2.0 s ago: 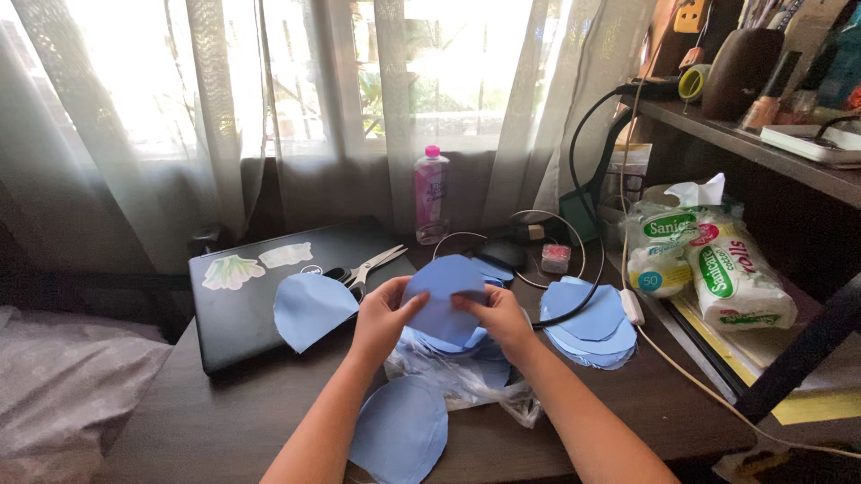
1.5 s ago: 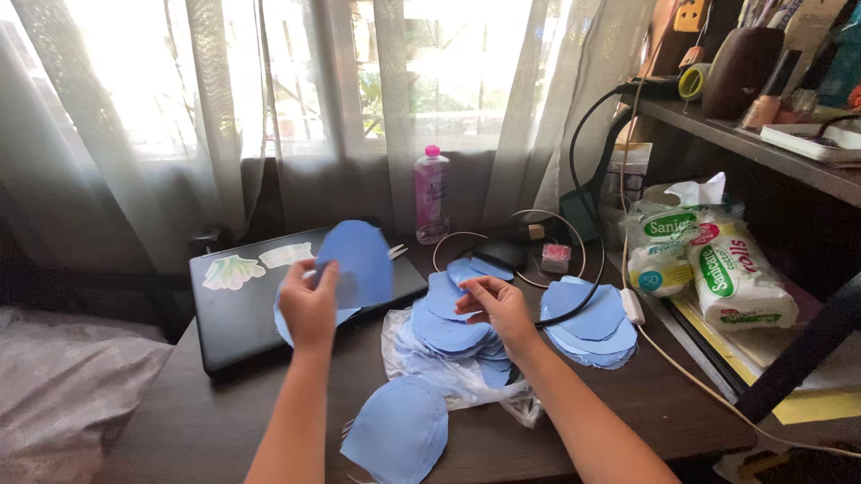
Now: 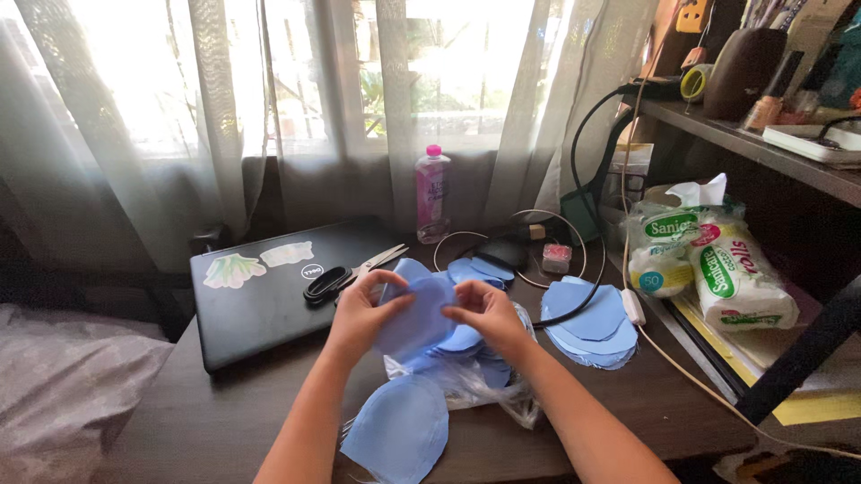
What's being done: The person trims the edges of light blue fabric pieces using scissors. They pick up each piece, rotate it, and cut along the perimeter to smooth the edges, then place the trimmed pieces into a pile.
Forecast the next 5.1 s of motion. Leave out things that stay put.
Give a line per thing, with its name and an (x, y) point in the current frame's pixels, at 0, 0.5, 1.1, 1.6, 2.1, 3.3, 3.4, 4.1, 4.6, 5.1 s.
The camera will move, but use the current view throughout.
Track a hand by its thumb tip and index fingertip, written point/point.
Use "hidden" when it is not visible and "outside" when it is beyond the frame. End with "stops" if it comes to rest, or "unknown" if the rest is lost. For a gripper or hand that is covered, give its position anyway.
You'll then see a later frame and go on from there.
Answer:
light blue fabric piece: (421, 315) (451, 303) (430, 305) (434, 300) (445, 301) (595, 266) (594, 262) (594, 302) (601, 307) (597, 310)
light blue fabric piece: (406, 276) (402, 286) (418, 297) (430, 298) (442, 298) (607, 269) (605, 268) (602, 304) (609, 309) hidden
black power cord: (585, 203) (585, 203) (585, 203) (585, 203) (585, 203) (586, 189) (586, 188) (595, 194) (601, 192) (589, 206)
left hand: (409, 299)/(403, 284) (390, 278)/(392, 265) (413, 294)/(414, 282) (417, 307)/(415, 289) (419, 304)/(420, 291) (539, 266)/(534, 256) (540, 263)/(535, 253) (548, 278)/(552, 271) (561, 293)/(557, 288) (492, 272)/(492, 264)
right hand: (445, 312)/(448, 298) (467, 286)/(469, 287) (448, 311)/(448, 285) (458, 300)/(457, 298) (466, 294)/(465, 289) (609, 271)/(606, 262) (606, 277)/(598, 268) (621, 313)/(602, 302) (611, 308)/(610, 295) (555, 307)/(553, 292)

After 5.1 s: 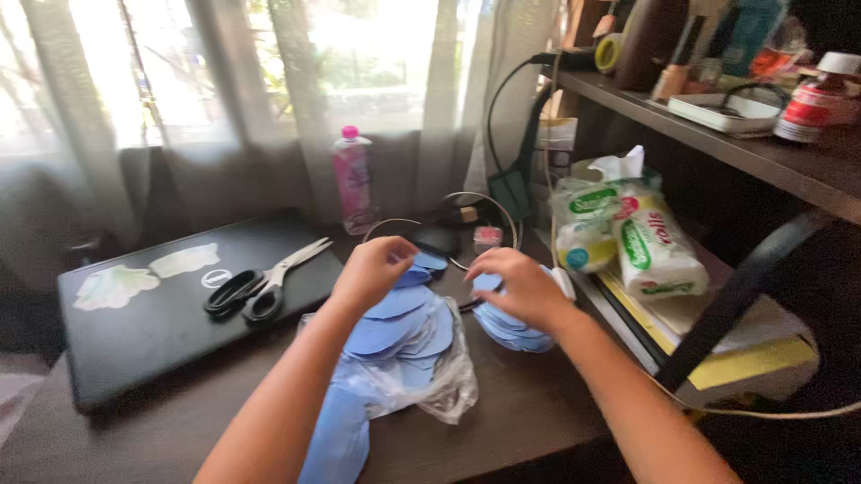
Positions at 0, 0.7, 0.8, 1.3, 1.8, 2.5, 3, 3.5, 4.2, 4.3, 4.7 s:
black-handled scissors: (266, 280) (266, 280) (266, 280) (266, 280) (270, 277) (262, 284) (296, 255) (298, 256) (343, 274) (346, 279) (350, 280)
light blue fabric piece: (397, 300) (359, 299) (364, 292) (374, 278) (378, 271) (375, 274) (376, 274) (352, 275) (424, 253) stops
left hand: (412, 264)/(413, 255) (347, 277)/(354, 278) (345, 273)/(360, 279) (353, 292)/(359, 284) (254, 287)/(254, 277) (250, 321)/(236, 291) (326, 276)/(323, 274) (339, 280)/(324, 272) (327, 311)/(316, 282) (324, 312)/(315, 285) (322, 318)/(320, 290)
right hand: (474, 296)/(472, 280) (398, 305)/(395, 298) (402, 288)/(402, 282) (415, 268)/(408, 258) (415, 269)/(405, 262) (410, 275)/(406, 257) (418, 264)/(406, 251) (385, 297)/(368, 292) (425, 263)/(421, 254) (427, 262)/(424, 254) (430, 259)/(427, 250)

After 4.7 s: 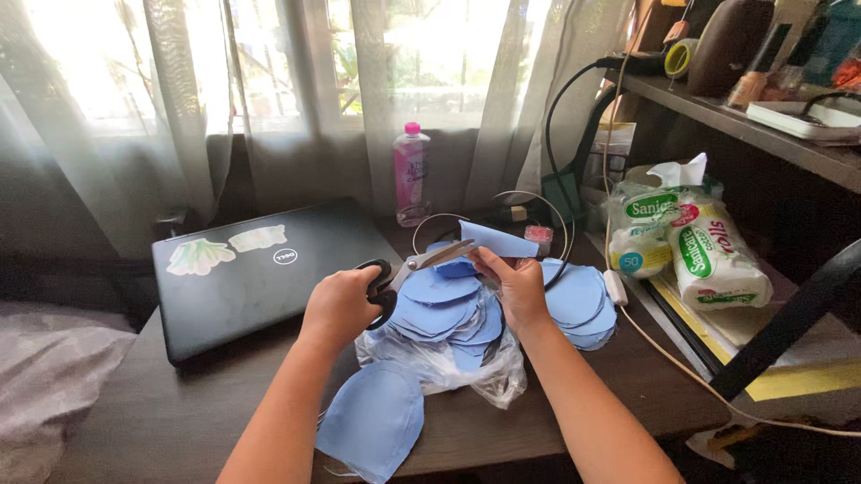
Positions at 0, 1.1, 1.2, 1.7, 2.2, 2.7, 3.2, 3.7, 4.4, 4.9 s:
black-handled scissors: (408, 268) (321, 233) (321, 234) (397, 245) (411, 268) (414, 274) (414, 281) (414, 284) (329, 240) (305, 246)
light blue fabric piece: (496, 242) (475, 255) (472, 257) (451, 275) (456, 265) (460, 273) stops
left hand: (380, 301)/(379, 274) (314, 270)/(302, 249) (312, 272)/(298, 251) (395, 285)/(385, 269) (395, 303)/(387, 277) (398, 309)/(390, 290) (406, 316)/(394, 295) (413, 316)/(396, 304) (321, 281)/(301, 257) (304, 279)/(285, 264)
right hand: (485, 252)/(482, 243) (472, 257)/(466, 259) (470, 260)/(464, 263) (451, 278)/(443, 280) (483, 264)/(480, 238) (485, 253)/(477, 244) (486, 252)/(478, 247) (489, 252)/(481, 245) (484, 252)/(479, 249) (489, 256)/(492, 243)

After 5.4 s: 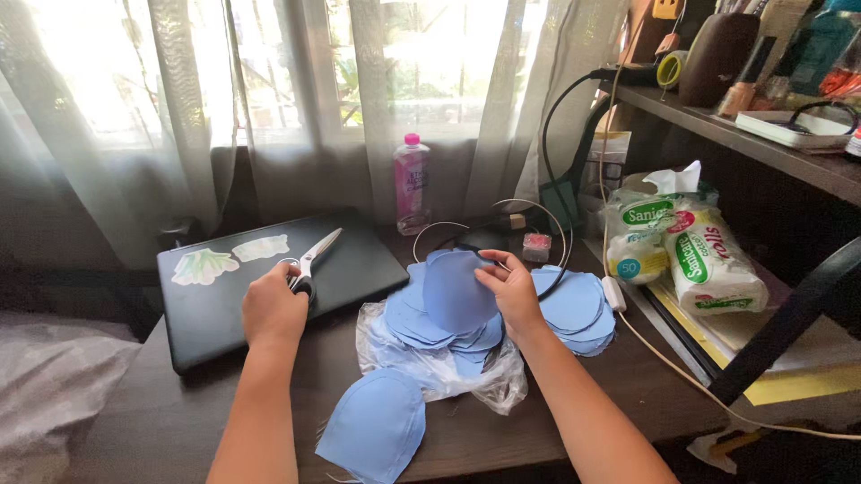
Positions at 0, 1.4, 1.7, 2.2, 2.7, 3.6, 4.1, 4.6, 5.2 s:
black-handled scissors: (304, 266) (355, 317) stops
light blue fabric piece: (459, 290) (428, 280) (437, 280) (431, 279) (435, 288) (436, 307) (433, 309) (432, 311) (438, 318)
left hand: (300, 292)/(296, 273) (414, 285)/(407, 278) (424, 306)/(424, 294) (416, 322)/(426, 294) (439, 305)/(434, 277) (435, 301)/(436, 286) (432, 298)/(436, 285) (427, 293)/(428, 285) (434, 300)/(433, 293)
right hand: (479, 273)/(482, 256) (461, 276)/(466, 260) (468, 273)/(455, 275) (460, 283)/(453, 266) (450, 292)/(448, 279) (445, 294)/(441, 288) (447, 291)/(444, 290) (443, 298)/(441, 295) (440, 298)/(442, 296)

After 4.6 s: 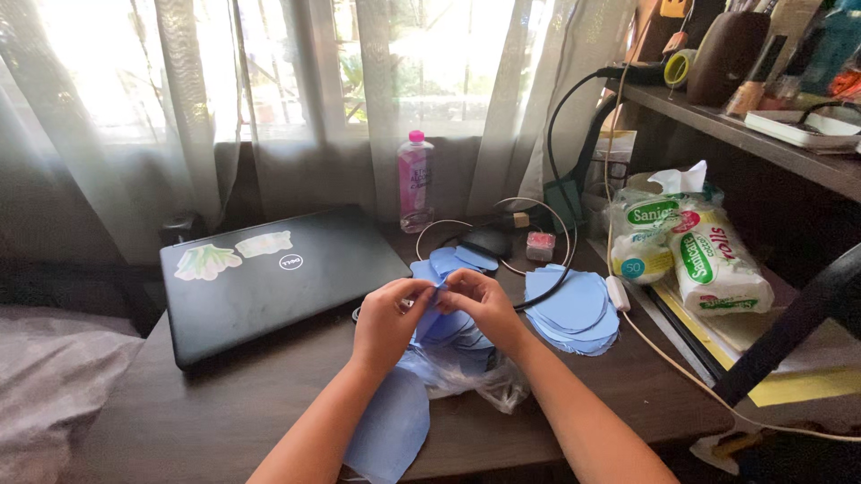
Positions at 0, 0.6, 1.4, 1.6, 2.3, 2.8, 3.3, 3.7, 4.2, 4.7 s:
black-handled scissors: (357, 315) (357, 315) (411, 309) (412, 309) (409, 287) (425, 296) stops
light blue fabric piece: (435, 309) (440, 316) (452, 286) (459, 284) (478, 270) (483, 269) (482, 271) (478, 271) stops
left hand: (430, 291)/(430, 283) (436, 298)/(436, 291) (410, 305)/(400, 293) (407, 327)/(397, 296) (391, 319)/(386, 295) (423, 332)/(407, 325) (424, 334)/(409, 334) (428, 332)/(414, 333) stops
right hand: (445, 296)/(444, 293) (442, 296)/(444, 294) (461, 273)/(463, 271) (470, 268)/(476, 266) (490, 258)/(498, 253) (493, 256)/(503, 251) (493, 257)/(501, 251) (491, 259)/(498, 252) (492, 259)/(497, 256) (493, 258)/(491, 256)

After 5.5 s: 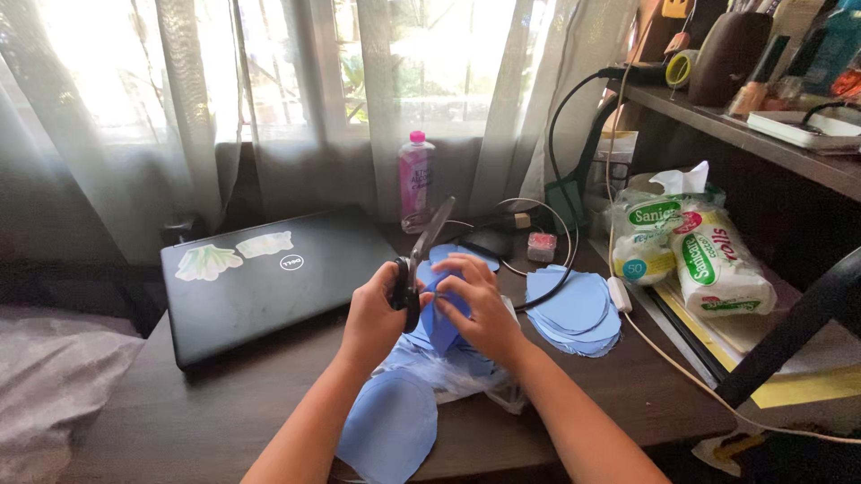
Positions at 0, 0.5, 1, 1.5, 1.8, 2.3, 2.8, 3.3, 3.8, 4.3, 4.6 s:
black-handled scissors: (413, 262) (384, 249) (417, 264) (412, 255) (439, 292) (436, 302) (437, 299) (407, 249) (379, 249) (413, 262) (383, 247)
light blue fabric piece: (441, 307) (433, 293) (436, 301) (458, 297) (479, 284) (480, 271) (480, 270) (448, 293) (428, 291) (439, 298) (435, 309)
left hand: (431, 295)/(415, 283) (408, 277)/(394, 272) (431, 298)/(416, 283) (428, 296)/(413, 281) (442, 332)/(431, 321) (434, 334)/(426, 338) (434, 329)/(435, 334) (431, 294)/(412, 281) (404, 273)/(391, 266) (433, 299)/(419, 283) (414, 283)/(400, 270)
right hand: (438, 306)/(444, 301) (458, 283)/(462, 280) (442, 299)/(449, 297) (467, 272)/(471, 271) (491, 261)/(499, 262) (498, 254)/(503, 255) (497, 256)/(501, 257) (456, 282)/(465, 276) (446, 284)/(451, 281) (443, 296)/(450, 292) (451, 287)/(458, 285)

